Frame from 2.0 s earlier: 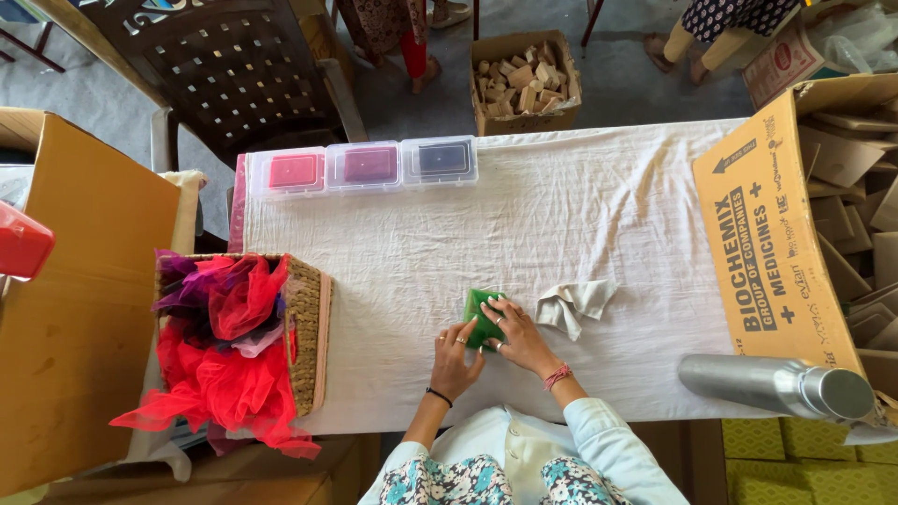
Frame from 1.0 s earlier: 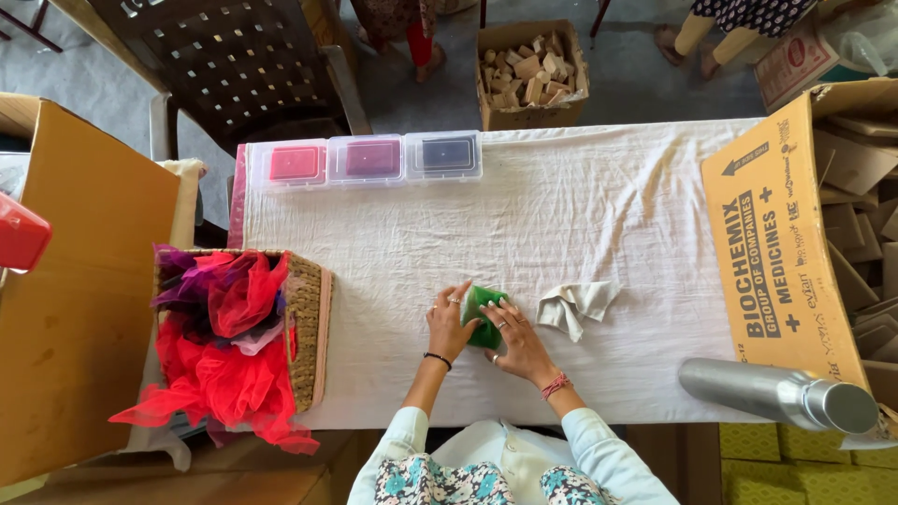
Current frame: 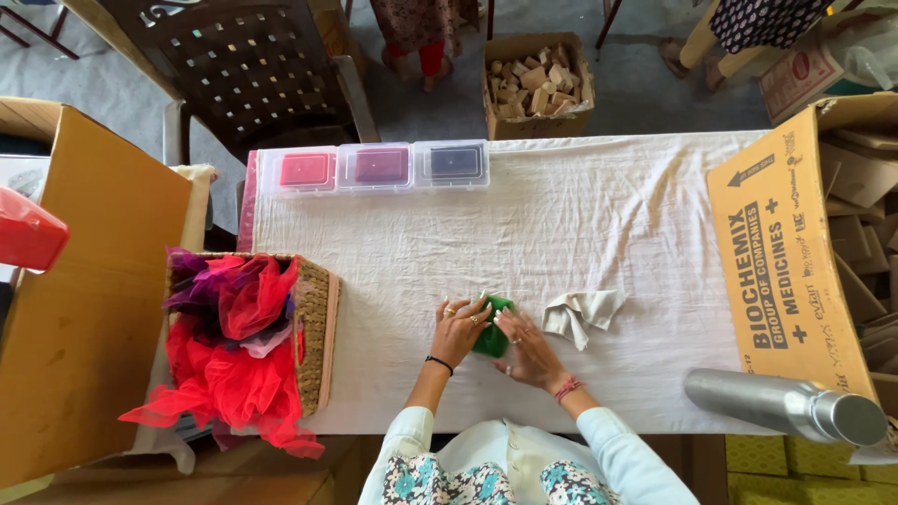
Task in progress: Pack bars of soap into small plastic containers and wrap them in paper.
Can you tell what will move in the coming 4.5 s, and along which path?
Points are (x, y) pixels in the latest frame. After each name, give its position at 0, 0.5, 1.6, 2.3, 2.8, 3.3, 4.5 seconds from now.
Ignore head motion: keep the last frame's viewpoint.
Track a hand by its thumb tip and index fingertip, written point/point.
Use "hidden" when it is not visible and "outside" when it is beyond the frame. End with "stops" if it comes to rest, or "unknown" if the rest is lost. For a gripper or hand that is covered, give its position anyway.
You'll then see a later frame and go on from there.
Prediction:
left hand: (485, 323)/(488, 307) (484, 322)/(487, 307) (471, 346)/(456, 329) (498, 345)/(466, 328) (499, 337)/(474, 313) (492, 333)/(492, 302) (477, 322)/(485, 319)
right hand: (492, 363)/(490, 322) (489, 337)/(492, 331) (490, 335)/(482, 312) (501, 333)/(489, 312) (505, 332)/(497, 317) (503, 328)/(499, 317) (495, 354)/(488, 328)

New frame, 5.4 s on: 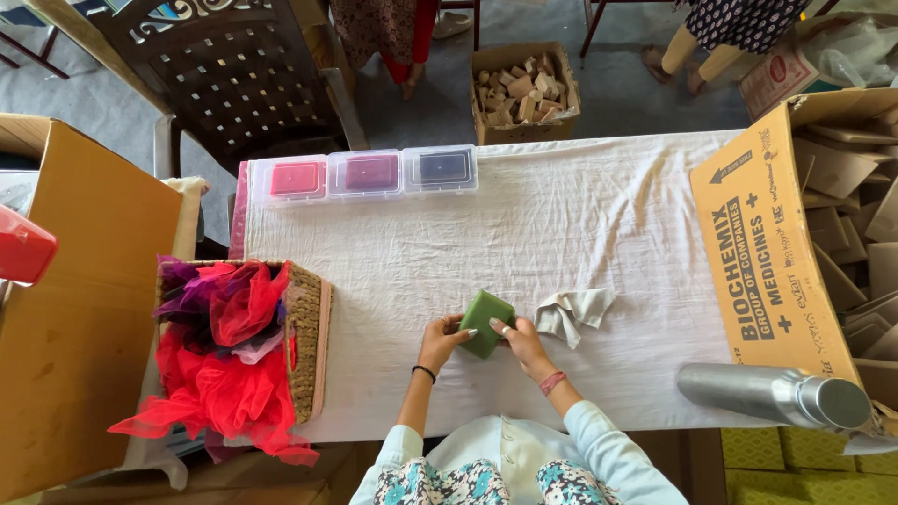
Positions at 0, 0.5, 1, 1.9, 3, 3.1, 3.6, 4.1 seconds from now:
green soap bar: (485, 324) (482, 321) (481, 326) (472, 327) (474, 319) (475, 316) (488, 269) (486, 273)
left hand: (471, 333)/(468, 316) (474, 335)/(468, 316) (477, 343)/(474, 318) (471, 354)/(444, 321) (470, 376)/(452, 341) (473, 382)/(455, 352) (473, 400)/(456, 367) (473, 398)/(457, 365)
right hand: (492, 321)/(488, 320) (494, 314)/(497, 305) (493, 318)/(488, 314) (494, 335)/(505, 305) (469, 355)/(483, 309) (465, 350)/(465, 312) (478, 297)/(467, 271) (552, 291)/(567, 266)

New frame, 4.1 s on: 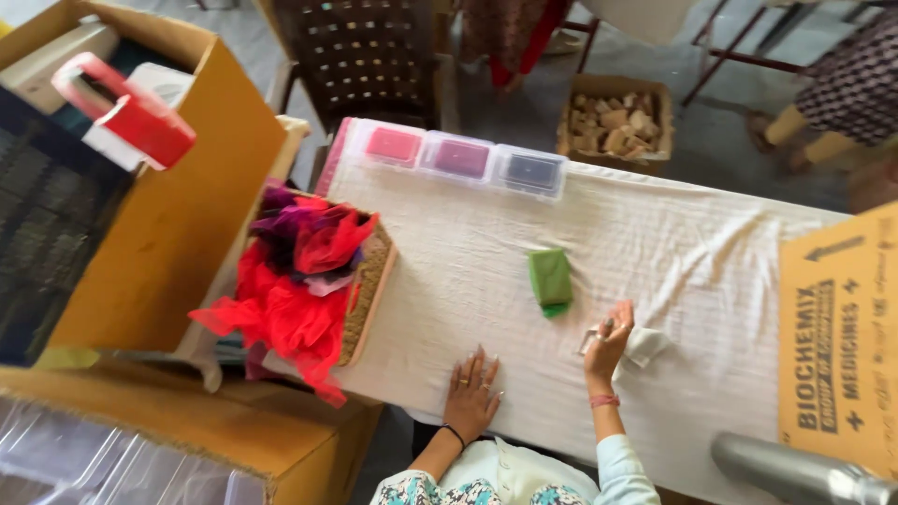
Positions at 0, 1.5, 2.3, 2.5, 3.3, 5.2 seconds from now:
green soap bar: (550, 281) (546, 288) (568, 262) (570, 262) (544, 290) (544, 290)
small off-white wiping cloth: (636, 345) (636, 345) (636, 345) (636, 345) (610, 352) hidden
left hand: (500, 395)/(496, 358) (531, 305)/(538, 305) (545, 270)/(536, 255) (546, 270)/(535, 253) (486, 339)/(476, 316) outside
right hand: (612, 317)/(633, 299) (552, 277)/(556, 267) (580, 275)/(585, 266) (580, 275)/(590, 262) (597, 351)/(624, 328) unknown

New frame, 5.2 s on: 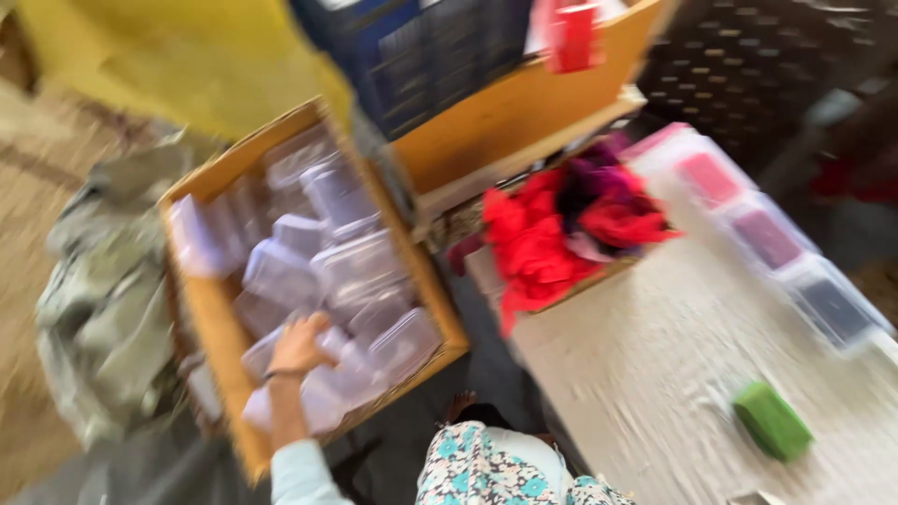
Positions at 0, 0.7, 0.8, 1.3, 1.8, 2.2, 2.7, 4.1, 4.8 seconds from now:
small off-white wiping cloth: hidden (748, 490) (708, 465) (724, 456) (743, 436) (761, 447) (737, 440) (677, 446) (725, 498)
empty clear plastic container with lid: (281, 351) (730, 410) (748, 446) (712, 460) (706, 454) (703, 444) (696, 454) (723, 424) (714, 426)
left hand: (331, 365)/(324, 322) (693, 397)/(685, 384) (704, 421)/(698, 410) (688, 416)/(719, 452) (688, 417)/(720, 447) (684, 418)/(705, 442) (685, 429)/(698, 456) (686, 398)/(719, 427) (690, 398)/(714, 407)

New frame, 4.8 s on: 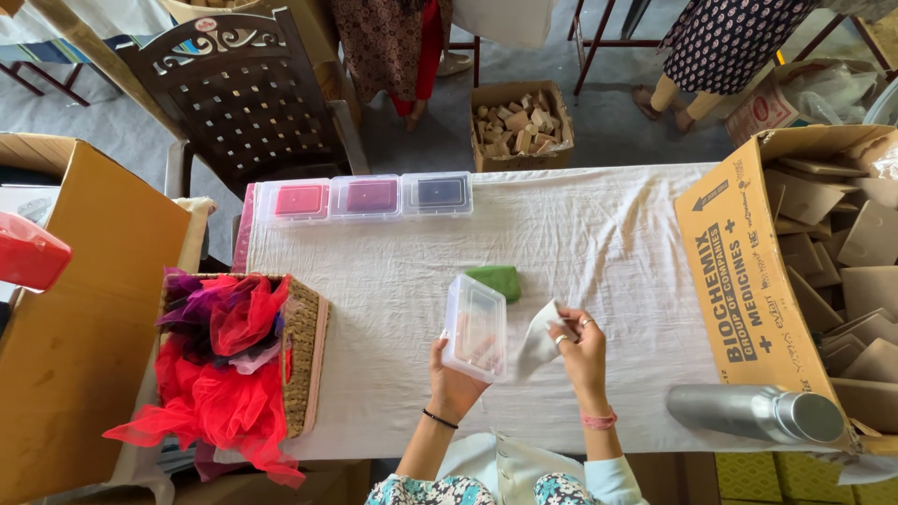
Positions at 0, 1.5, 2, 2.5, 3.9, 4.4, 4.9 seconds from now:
small off-white wiping cloth: (542, 339) (523, 301) (524, 298) (536, 313) (512, 302) (505, 345) (515, 363)
empty clear plastic container with lid: (476, 328) (499, 346) (504, 348) (507, 343) (488, 324) (487, 315) (484, 327)
left hand: (443, 338)/(467, 315) (475, 349)/(511, 335) (479, 358)/(511, 345) (482, 353)/(511, 344) (470, 333)/(489, 322) (472, 328)/(474, 309) (467, 334)/(465, 308)
right hand: (549, 326)/(560, 312) (498, 330)/(507, 293) (510, 318)/(518, 285) (544, 310)/(535, 305) (504, 328)/(502, 297) (506, 340)/(508, 308) (516, 338)/(504, 324)

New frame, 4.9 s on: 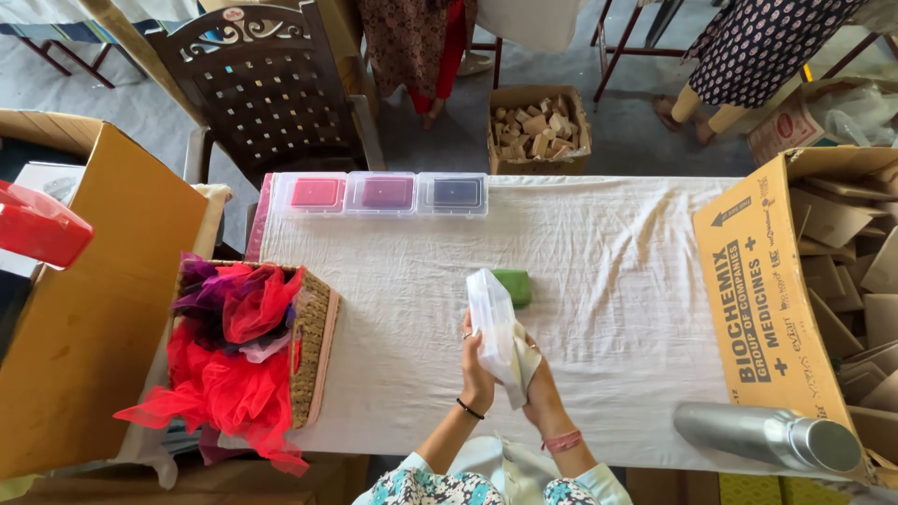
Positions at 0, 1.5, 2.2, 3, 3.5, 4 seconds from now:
small off-white wiping cloth: (522, 365) (498, 315) (544, 293) (583, 327) (589, 325) (514, 313)
empty clear plastic container with lid: (492, 327) (497, 323) (505, 320) (522, 323) (528, 338) (505, 332)
left hand: (476, 333)/(474, 306) (471, 333)/(451, 325) (475, 330)/(499, 333) (489, 345)/(501, 338) (488, 340)/(500, 337) (472, 327)/(484, 322)
right hand: (524, 340)/(513, 325) (497, 353)/(489, 322) (523, 326)/(531, 297) (588, 328)/(578, 313) (604, 325)/(588, 318) (523, 333)/(532, 305)

